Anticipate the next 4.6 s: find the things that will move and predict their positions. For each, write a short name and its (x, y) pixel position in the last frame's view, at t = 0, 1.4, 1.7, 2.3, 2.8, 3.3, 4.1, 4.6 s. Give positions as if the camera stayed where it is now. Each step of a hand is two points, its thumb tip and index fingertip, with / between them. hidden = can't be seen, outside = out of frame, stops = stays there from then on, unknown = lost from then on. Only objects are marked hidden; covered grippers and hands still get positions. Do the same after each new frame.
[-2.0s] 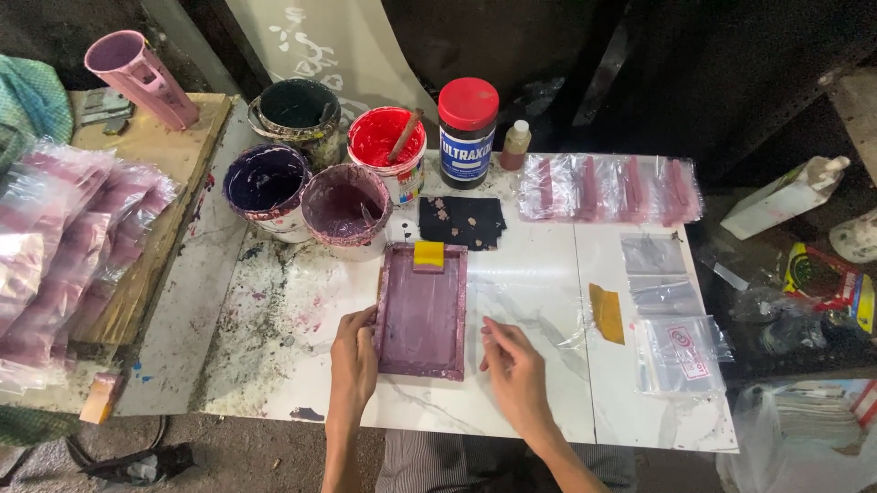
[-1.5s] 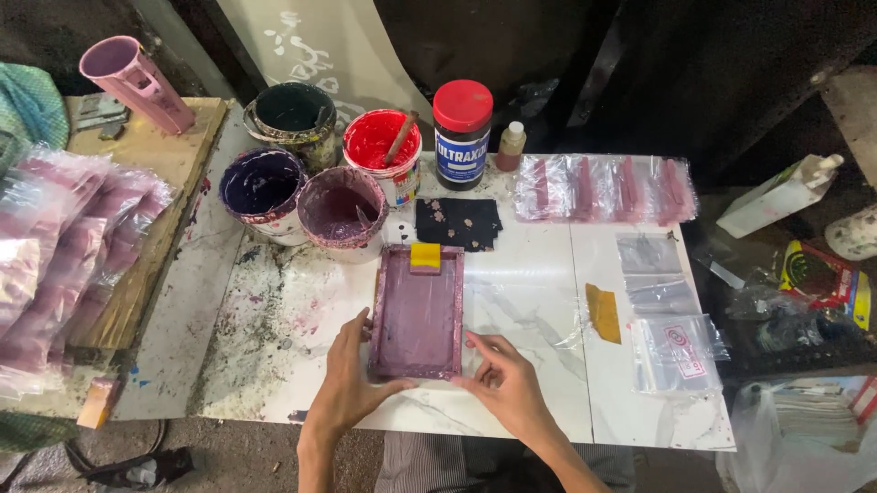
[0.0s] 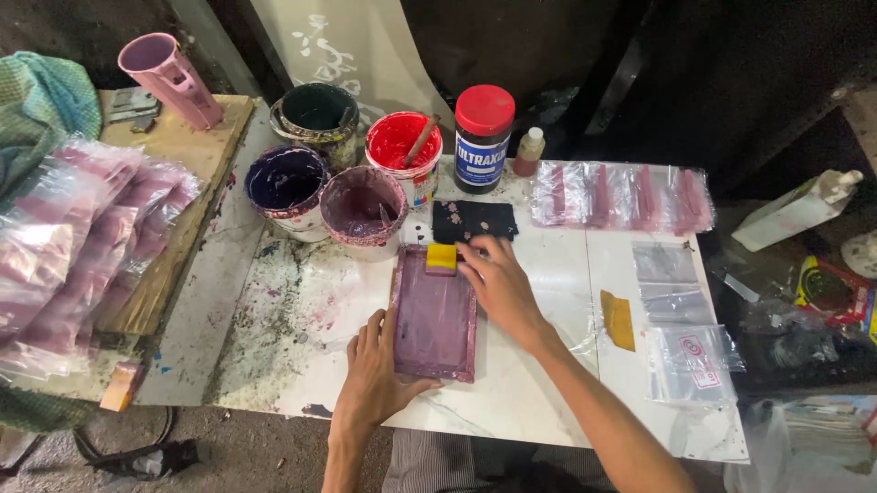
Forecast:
small yellow squeegee: (441, 257) (440, 273) (439, 281) (433, 296) (424, 324) (447, 268) (443, 277) (426, 345)
left hand: (444, 385)/(389, 306) (447, 383)/(392, 305) (446, 381)/(392, 307) (446, 380)/(392, 305) (446, 379)/(391, 306) (446, 382)/(392, 306) (445, 382)/(392, 307) (441, 375)/(403, 318)
right hand: (461, 269)/(457, 242) (443, 278)/(437, 269) (443, 296)/(438, 279) (448, 303)/(433, 307) (441, 335)/(432, 326) (448, 270)/(446, 265) (444, 282)/(440, 283) (435, 361)/(428, 351)

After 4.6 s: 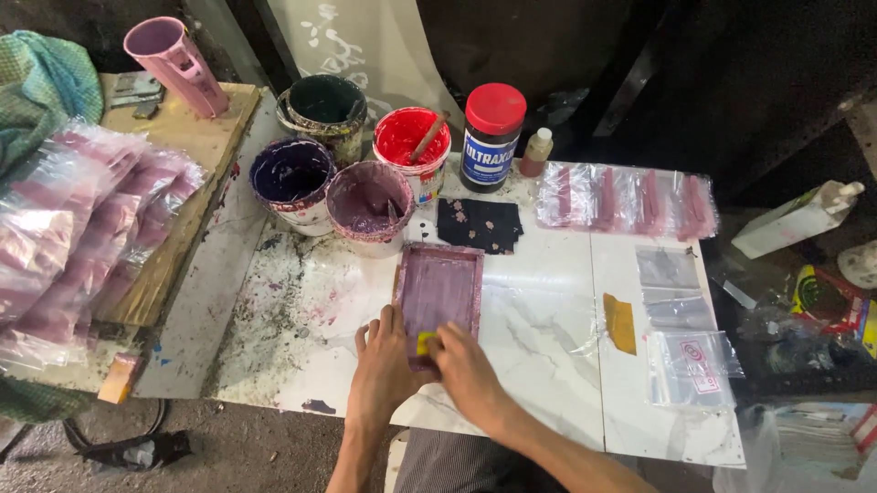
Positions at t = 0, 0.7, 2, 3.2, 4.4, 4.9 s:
small yellow squeegee: (430, 344) (452, 259) stops
left hand: (444, 374)/(407, 316) (450, 379)/(396, 305) (401, 311)/(400, 289) stops
right hand: (438, 359)/(432, 349) (456, 261)/(446, 243) (485, 323)/(481, 297) stops

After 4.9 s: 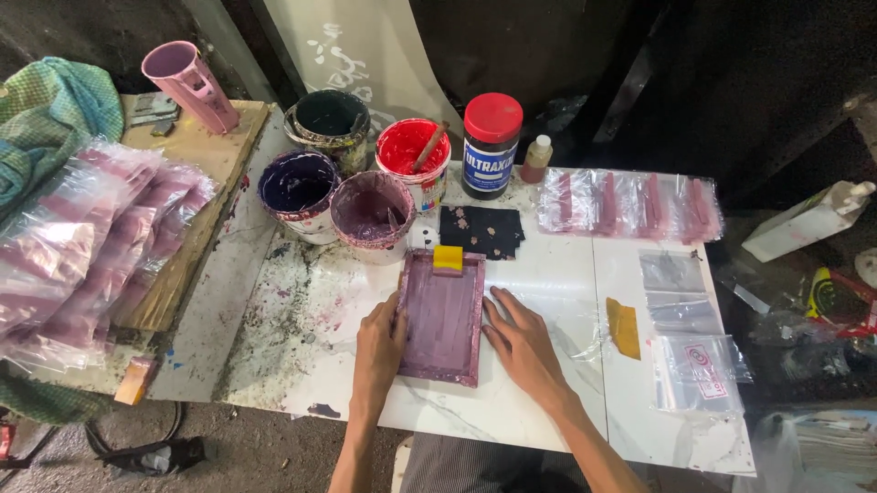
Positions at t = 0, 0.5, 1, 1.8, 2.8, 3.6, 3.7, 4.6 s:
purple ink-stained screen printing frame: (441, 318) (441, 318) (442, 317) (512, 335) (490, 327) stops
small yellow squeegee: (448, 259) (448, 259) (448, 259) (518, 268) (495, 268) stops
left hand: (401, 313)/(401, 294) (403, 312)/(401, 293) (403, 312)/(402, 292) (470, 333)/(464, 305) (454, 326)/(445, 300) (467, 393)/(441, 333) stops
right hand: (485, 329)/(481, 300) (485, 330)/(481, 300) (486, 329)/(481, 301) (550, 339)/(557, 320) (525, 331)/(532, 313) stops

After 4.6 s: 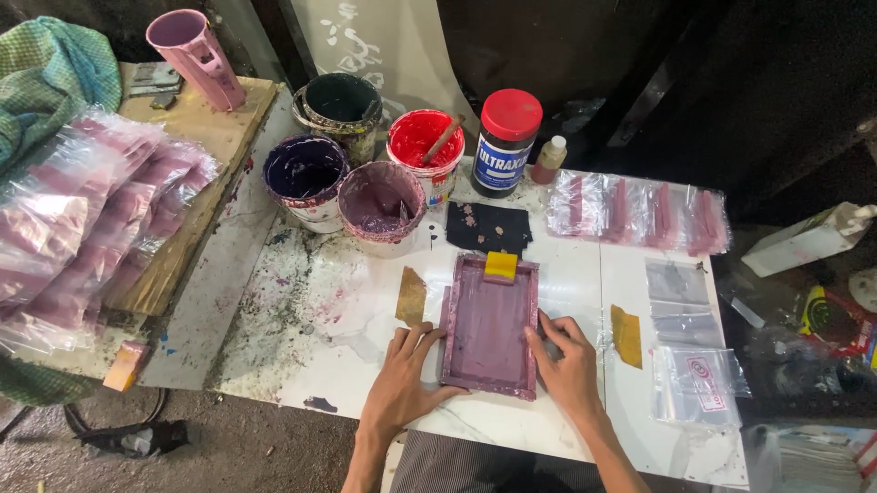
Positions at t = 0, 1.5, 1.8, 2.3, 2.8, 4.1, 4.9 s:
small yellow squeegee: (500, 266) (500, 266) (500, 266) (500, 266) (500, 266) (501, 280) (496, 285)
right hand: (527, 336)/(536, 314) (539, 334)/(541, 314) (549, 330)/(544, 313) (537, 336)/(540, 319) (537, 335)/(540, 317) (504, 289)/(500, 278) (495, 300)/(493, 290)

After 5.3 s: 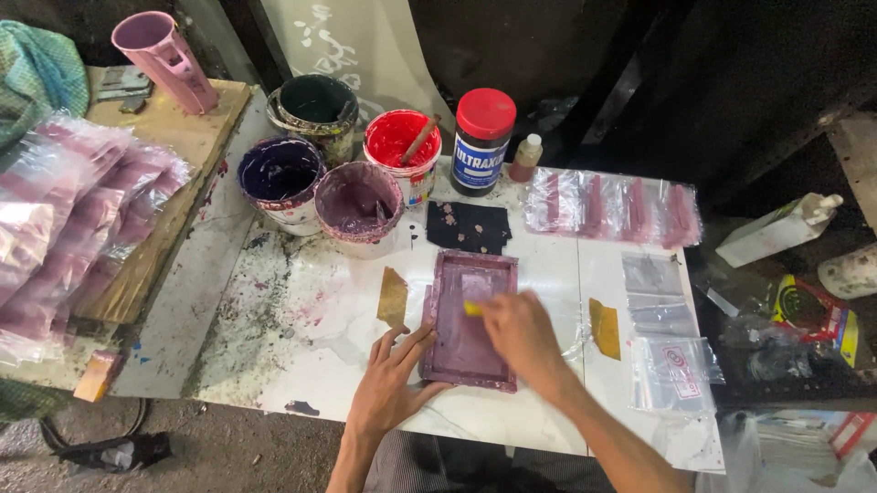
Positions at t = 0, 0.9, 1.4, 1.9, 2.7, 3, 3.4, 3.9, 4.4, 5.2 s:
small yellow squeegee: (477, 308) (474, 324) (460, 269) (456, 363) (486, 284) (483, 357) (483, 292) (472, 320) (475, 283) (480, 271)
right hand: (489, 314)/(468, 298) (499, 338)/(467, 332) (470, 276)/(456, 263) (477, 372)/(453, 357) (495, 299)/(481, 279) (492, 375)/(478, 353) (488, 299)/(475, 288) (479, 335)/(467, 318) (483, 290)/(470, 282) (486, 273)/(477, 260)

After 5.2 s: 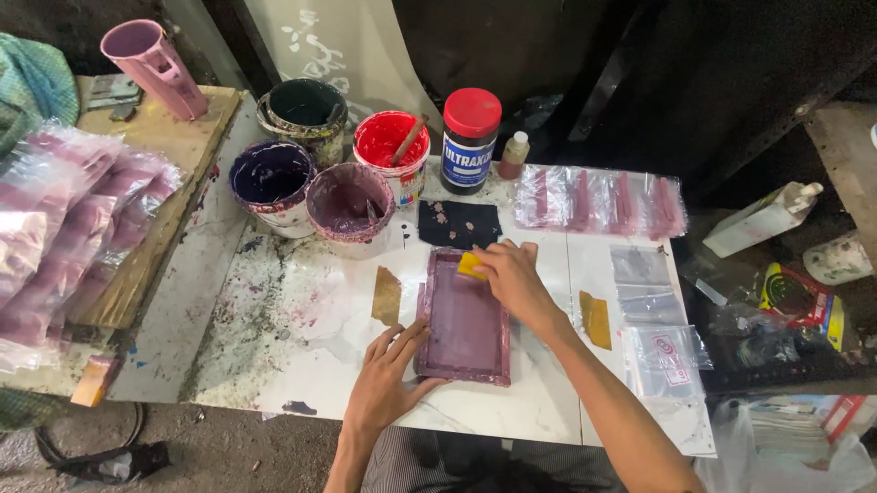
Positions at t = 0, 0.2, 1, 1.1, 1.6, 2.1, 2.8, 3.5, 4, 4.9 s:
purple ink-stained screen printing frame: (465, 315) (465, 315) (465, 315) (466, 314) (464, 314) (464, 313) (464, 312) (517, 316) stops
small yellow squeegee: (473, 266) (468, 262) (470, 259) (470, 259) (470, 259) (470, 259) (470, 259) (516, 262) stops
left hand: (445, 382)/(429, 330) (446, 383)/(429, 329) (388, 354)/(406, 318) stops
right hand: (479, 268)/(470, 256) (470, 262)/(465, 250) (518, 322)/(517, 294) (506, 333)/(512, 305) (499, 342)/(510, 307) (501, 341)/(510, 306) (501, 338)/(510, 304) (552, 343)/(558, 307) stops

